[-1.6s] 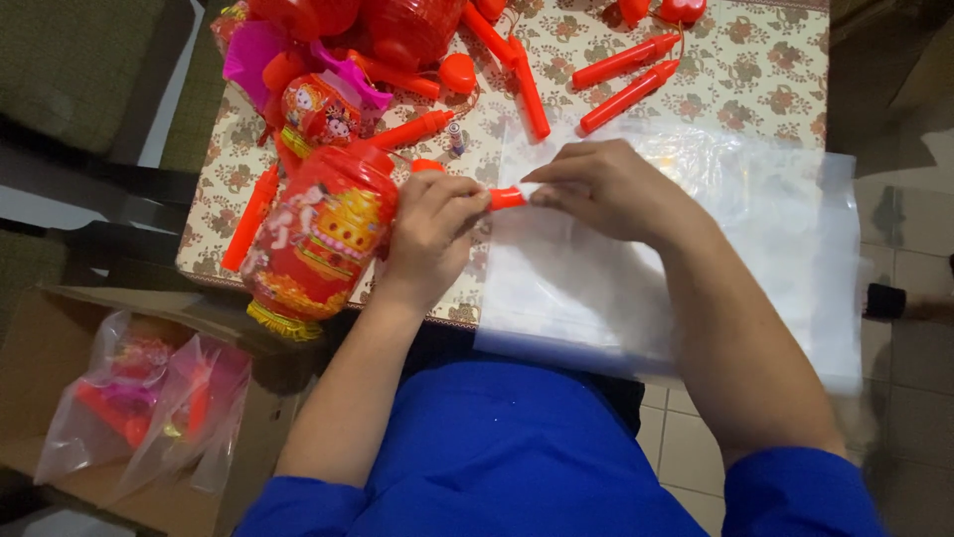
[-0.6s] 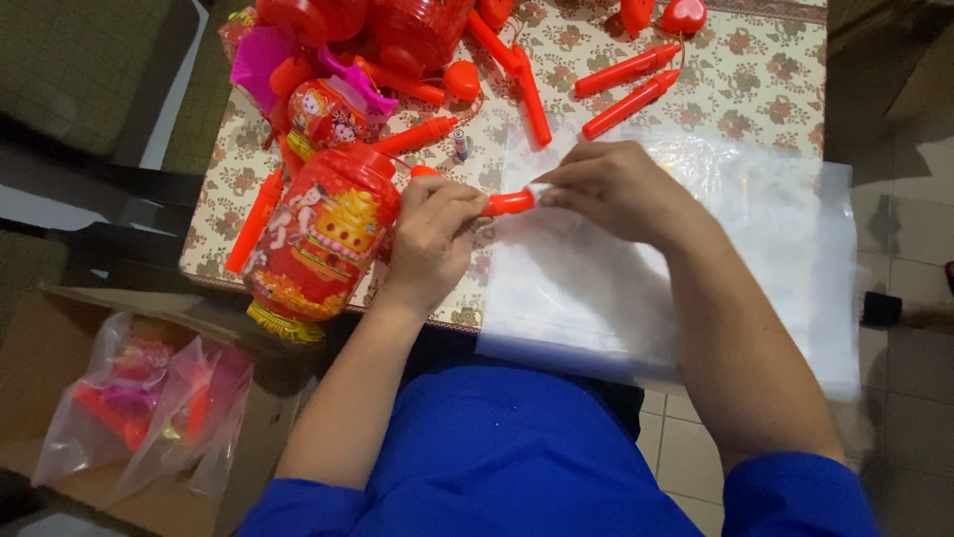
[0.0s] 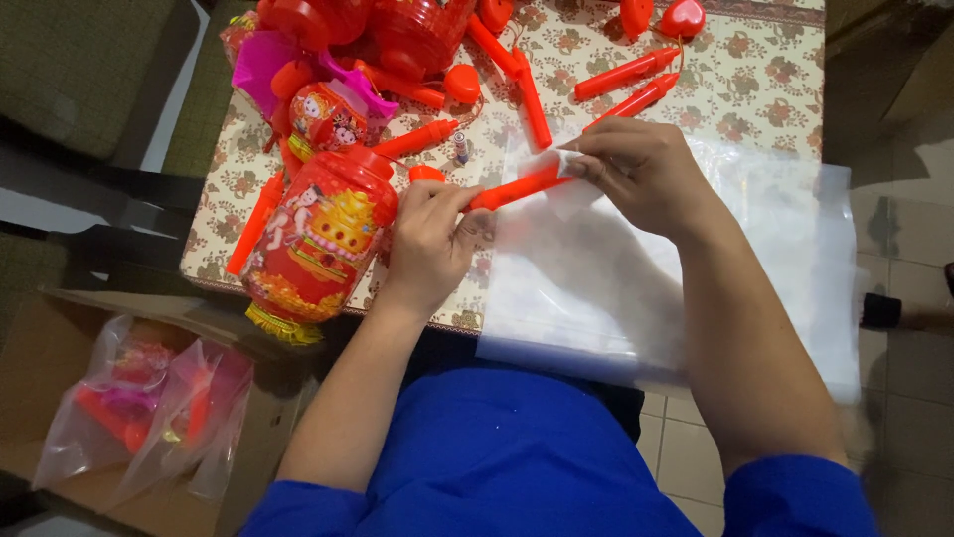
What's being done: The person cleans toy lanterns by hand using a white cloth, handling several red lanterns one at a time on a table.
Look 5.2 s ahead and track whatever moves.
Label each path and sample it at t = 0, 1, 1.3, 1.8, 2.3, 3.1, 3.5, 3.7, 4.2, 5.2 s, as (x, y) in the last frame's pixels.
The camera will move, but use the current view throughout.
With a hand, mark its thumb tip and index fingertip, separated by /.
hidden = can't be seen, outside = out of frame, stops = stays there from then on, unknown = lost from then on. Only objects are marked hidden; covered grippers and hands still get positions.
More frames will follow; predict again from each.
red printed toy lantern with yellow tassel: (319, 240) (319, 240) (319, 240) (319, 240) (319, 240) (319, 240) (319, 240) (319, 240) (386, 260) (389, 254)
white cloth: (568, 163) (517, 216) (526, 216) (517, 221) (520, 173) (515, 215) (536, 215) (550, 221) (547, 148) (486, 212)
red lantern handle stick: (525, 185) (520, 225) (542, 228) (541, 221) (541, 213) hidden hidden hidden (653, 187) (653, 187)
left hand: (490, 210)/(480, 188) (505, 227)/(498, 220) (504, 226)/(494, 218) (496, 221)/(499, 221) (499, 222)/(500, 221) (487, 213)/(495, 216) (492, 262)/(496, 250) (448, 284)/(432, 257) (375, 330)/(363, 228) (379, 317)/(361, 214)
right hand: (569, 157)/(563, 152) (524, 221)/(516, 211) (530, 216)/(524, 202) (521, 227)/(512, 208) (537, 172)/(536, 159) (517, 220)/(510, 203) (532, 217)/(523, 198) (545, 221)/(539, 203) (569, 137)/(561, 121) (506, 253)/(484, 220)

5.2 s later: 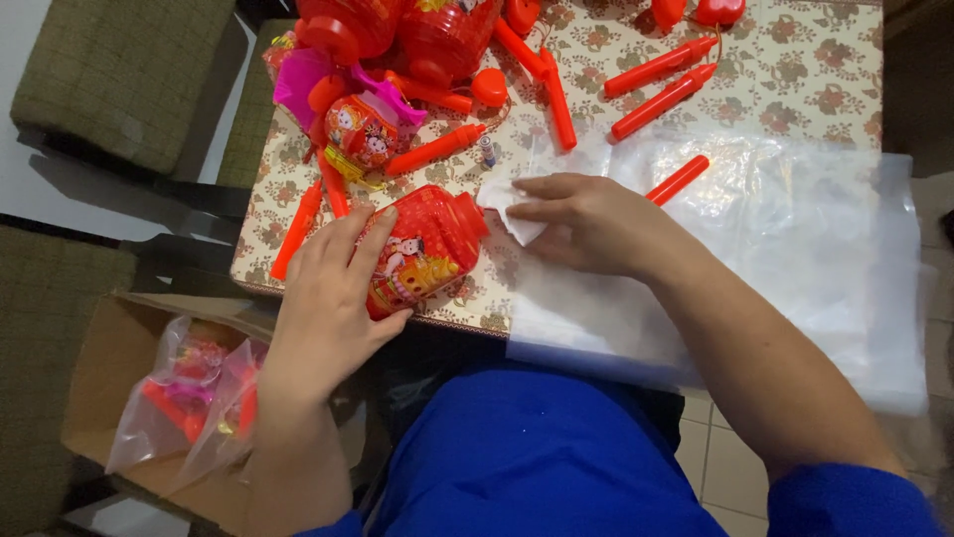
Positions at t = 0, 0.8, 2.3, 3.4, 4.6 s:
red printed toy lantern with yellow tassel: (414, 251) (416, 253) (458, 274) (432, 245) (456, 257)
white cloth: (511, 209) (527, 201) (500, 220) (497, 191) (535, 221)
left hand: (408, 313)/(389, 214) (412, 329)/(383, 207) (443, 329)/(423, 275) (432, 324)/(372, 223) (417, 362)/(385, 223)
right hand: (532, 250)/(510, 217) (539, 211)/(526, 189) (508, 248)/(490, 195) (518, 239)/(490, 177) (509, 299)/(498, 174)

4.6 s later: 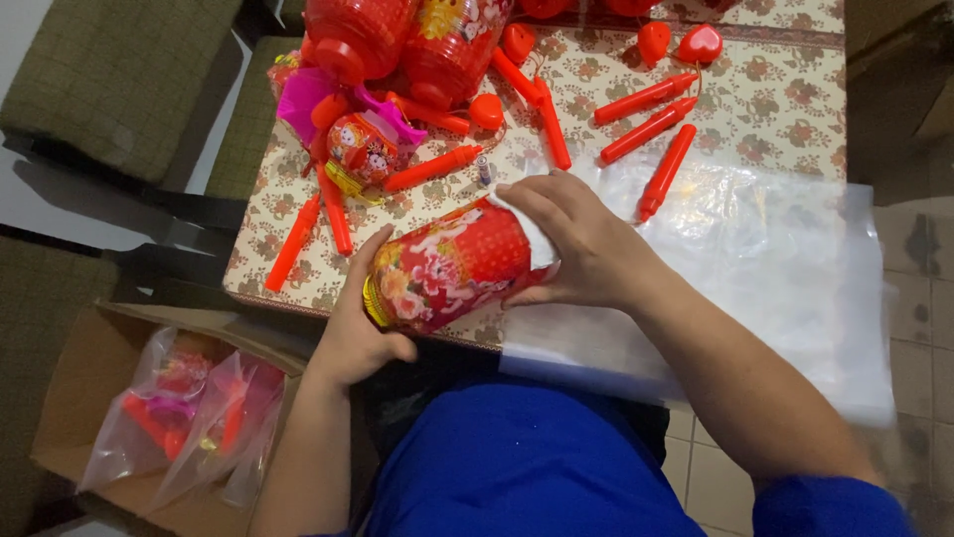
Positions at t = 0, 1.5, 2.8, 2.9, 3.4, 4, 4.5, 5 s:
red printed toy lantern with yellow tassel: (459, 261) (456, 262) (457, 257) (457, 259) (459, 261) (458, 260) (468, 274) (486, 265)
white cloth: (531, 231) (523, 224) (525, 241) (525, 240) (509, 226) (502, 188) (503, 192) (483, 206)
left hand: (414, 366)/(384, 231) (429, 331)/(389, 235) (448, 329)/(401, 233) (452, 332)/(407, 238) (452, 330)/(408, 240) (452, 329)/(408, 239) (461, 336)/(432, 254) (470, 328)/(447, 292)
right hand: (504, 306)/(497, 185) (507, 303)/(490, 196) (500, 298)/(502, 207) (498, 290)/(504, 203) (517, 251)/(493, 197) (495, 271)/(484, 198) (474, 302)/(467, 212) (437, 287)/(429, 216)

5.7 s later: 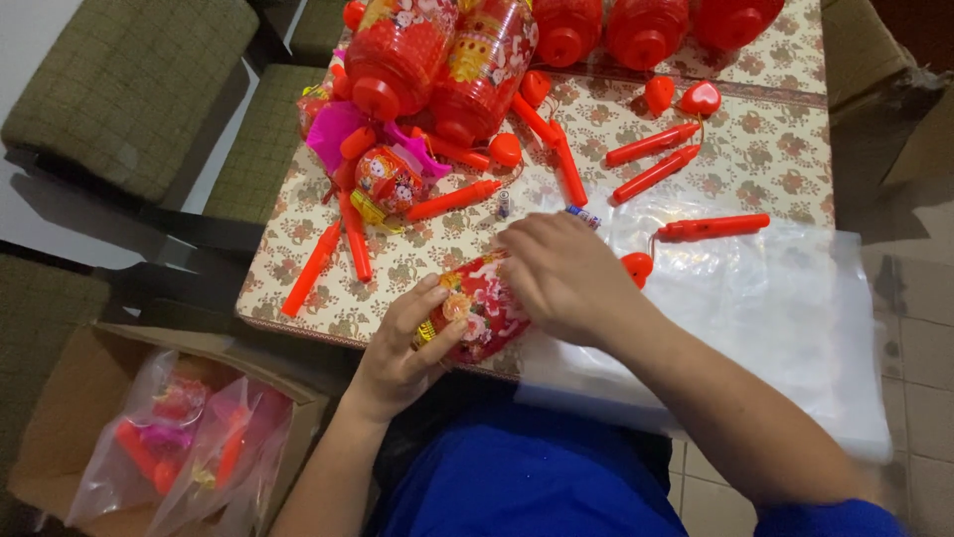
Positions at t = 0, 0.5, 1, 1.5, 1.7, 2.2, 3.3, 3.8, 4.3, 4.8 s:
red printed toy lantern with yellow tassel: (495, 298) (498, 289) (485, 277) (483, 273) (482, 267) (473, 257) (473, 267) (468, 280) (476, 278) (475, 276)
white cloth: (503, 230) (514, 229) (526, 213) (510, 232) (481, 253) (483, 236) (530, 205) stops
left hand: (471, 346)/(470, 326) (473, 350)/(456, 302) (470, 345)/(415, 255) (483, 349)/(426, 256) (476, 343)/(418, 255) (474, 334)/(411, 247) (463, 337)/(420, 258) (429, 337)/(412, 266) (472, 353)/(416, 258) (469, 351)/(410, 257)
right hand: (510, 261)/(499, 242) (462, 335)/(461, 254) (503, 305)/(509, 230) (471, 328)/(463, 249) (468, 347)/(446, 273) (475, 324)/(451, 259) (499, 286)/(499, 217) (515, 281)/(504, 223) (515, 268)/(508, 208) (538, 246)/(532, 187)

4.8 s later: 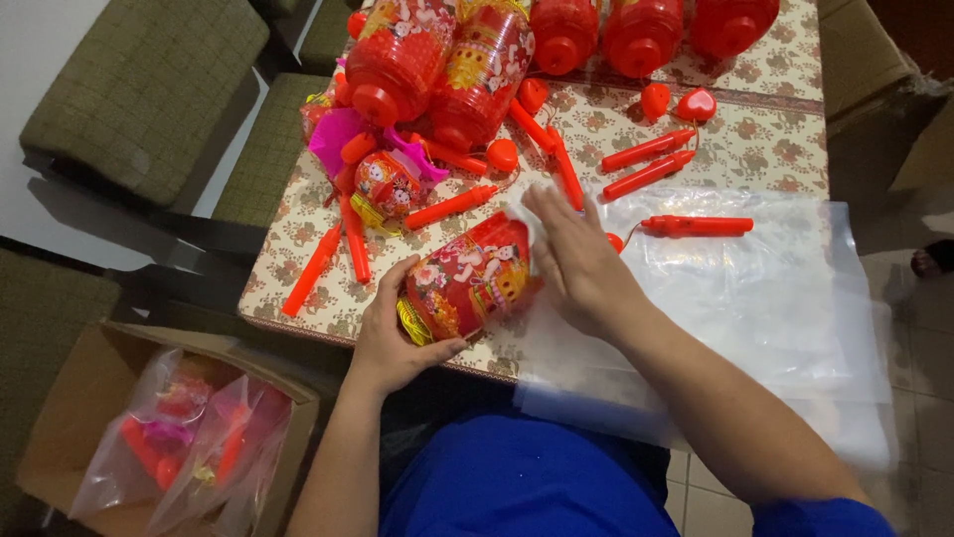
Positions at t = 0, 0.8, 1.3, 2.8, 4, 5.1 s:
red printed toy lantern with yellow tassel: (474, 277) (479, 277) (478, 276) (466, 278) (469, 284) (447, 265)
white cloth: (528, 206) (567, 223) (567, 224) (496, 215) (498, 215) (495, 236)
left hand: (467, 352)/(411, 259) (462, 350)/(411, 259) (463, 349)/(411, 257) (468, 330)/(416, 268) (430, 326)/(441, 295) (367, 298)/(430, 264)
right hand: (535, 248)/(529, 191) (561, 236)/(548, 227) (563, 243)/(547, 229) (495, 271)/(480, 224) (494, 294)/(487, 224) (510, 288)/(487, 243)

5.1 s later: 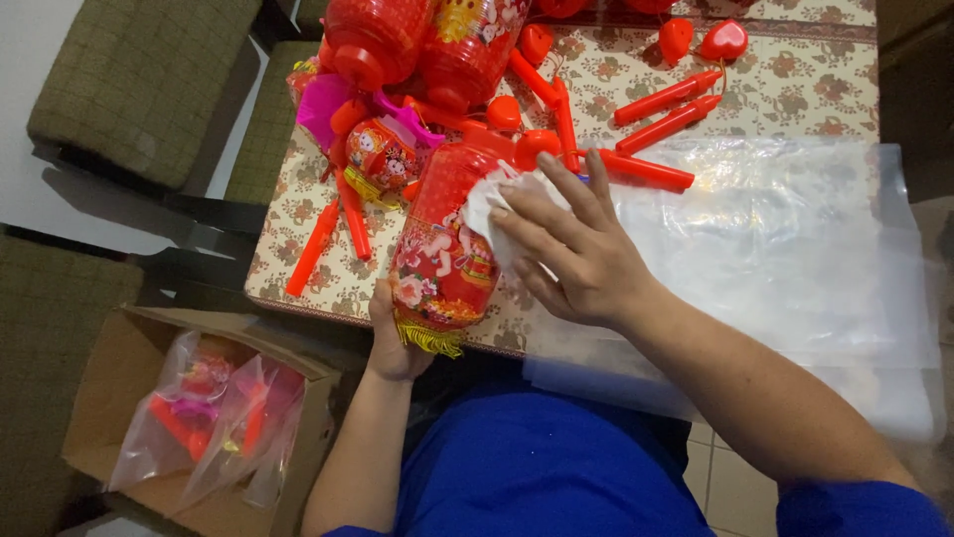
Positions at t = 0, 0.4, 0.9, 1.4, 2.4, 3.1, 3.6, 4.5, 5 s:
red printed toy lantern with yellow tassel: (452, 239) (457, 244) (452, 238) (450, 237) (448, 239) (452, 232) (457, 234) (440, 233) (439, 268)
white cloth: (498, 206) (496, 208) (510, 207) (499, 202) (508, 193) (455, 259) (497, 195) (502, 225) (489, 231)
left hand: (370, 277)/(434, 238) (382, 282)/(438, 238) (375, 278)/(439, 241) (369, 275)/(430, 234) (361, 275)/(420, 233) (358, 275)/(433, 229) (396, 286)/(434, 227) (469, 343)/(420, 244) (480, 339)/(472, 277)
right hand: (517, 261)/(489, 214) (509, 259)/(481, 218) (521, 251)/(490, 217) (506, 264)/(478, 223) (513, 266)/(505, 187) (483, 346)/(437, 285) (493, 283)/(482, 197) (484, 351)/(498, 196) (493, 333)/(491, 212)

